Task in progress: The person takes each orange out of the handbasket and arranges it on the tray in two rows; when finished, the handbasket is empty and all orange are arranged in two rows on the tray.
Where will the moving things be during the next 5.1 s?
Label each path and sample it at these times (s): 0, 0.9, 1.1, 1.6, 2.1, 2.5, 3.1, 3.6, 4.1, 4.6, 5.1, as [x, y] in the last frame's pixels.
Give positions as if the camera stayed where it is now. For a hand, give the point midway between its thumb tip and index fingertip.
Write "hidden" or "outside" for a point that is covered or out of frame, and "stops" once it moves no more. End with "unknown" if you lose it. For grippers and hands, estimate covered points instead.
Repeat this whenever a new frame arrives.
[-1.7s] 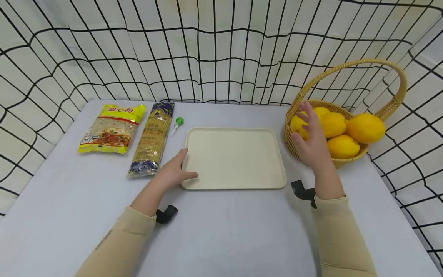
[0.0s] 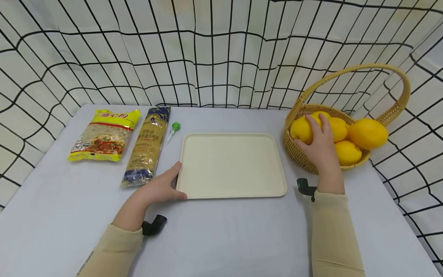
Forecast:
orange: [302, 129] [304, 124] [304, 125] [296, 124] [249, 128] [217, 130] [195, 129] [192, 134] stops
right hand: [291, 127] [293, 122] [291, 124] [285, 123] [241, 123] [210, 125] [189, 124] [186, 129] [186, 129] [189, 128] [243, 117]

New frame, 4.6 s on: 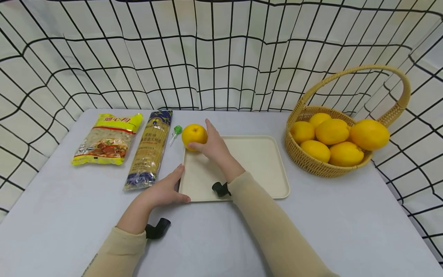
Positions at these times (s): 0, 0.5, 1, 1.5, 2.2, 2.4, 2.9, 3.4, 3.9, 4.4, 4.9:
orange: [370, 135] [370, 135] [370, 135] [370, 135] [367, 133] [367, 133] [367, 132] [353, 127] [334, 127] [304, 124] [264, 124]
right hand: [191, 130] [245, 119] [309, 113] [354, 118] [357, 128] [359, 129] [359, 128] [346, 123] [325, 124] [296, 121] [256, 121]

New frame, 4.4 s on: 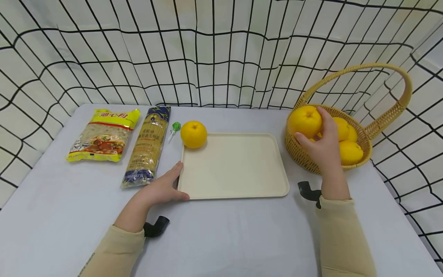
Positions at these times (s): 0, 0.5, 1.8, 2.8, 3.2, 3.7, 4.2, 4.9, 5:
orange: [305, 122] [265, 122] [220, 128] [219, 134] stops
right hand: [297, 119] [257, 119] [213, 126] [212, 130] [212, 130] [213, 130] [224, 122] [319, 116] [324, 117]

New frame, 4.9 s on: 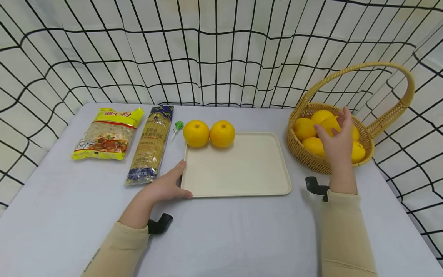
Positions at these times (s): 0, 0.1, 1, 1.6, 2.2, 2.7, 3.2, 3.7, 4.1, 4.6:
orange: [332, 127] [332, 127] [334, 129] [333, 128] [337, 128] [344, 126] [330, 121] [283, 117] [261, 117] [250, 125]
right hand: [321, 115] [326, 116] [331, 121] [328, 122] [330, 123] [335, 122] [322, 121] [274, 119] [253, 116] [243, 124]

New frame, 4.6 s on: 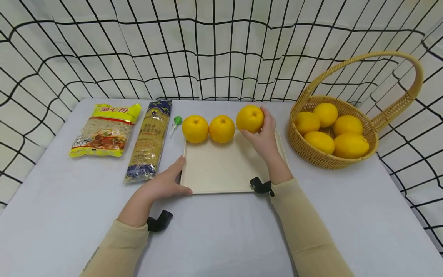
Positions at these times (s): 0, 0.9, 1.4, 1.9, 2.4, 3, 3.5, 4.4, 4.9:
orange: [250, 120] [247, 128] stops
right hand: [243, 119] [241, 126] [242, 127] [242, 127] [242, 127] [251, 119] [305, 117] [308, 134] [305, 138]

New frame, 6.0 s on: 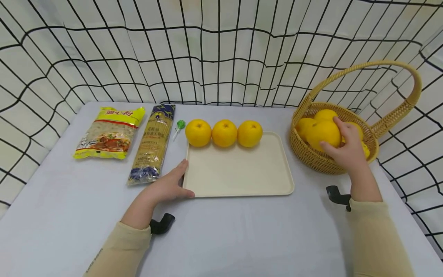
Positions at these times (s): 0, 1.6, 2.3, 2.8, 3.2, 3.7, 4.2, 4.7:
orange: [323, 135] [277, 130] [275, 134] stops
right hand: [317, 129] [271, 128] [269, 131] [268, 133] [271, 132] [271, 132] [295, 121] [324, 123]

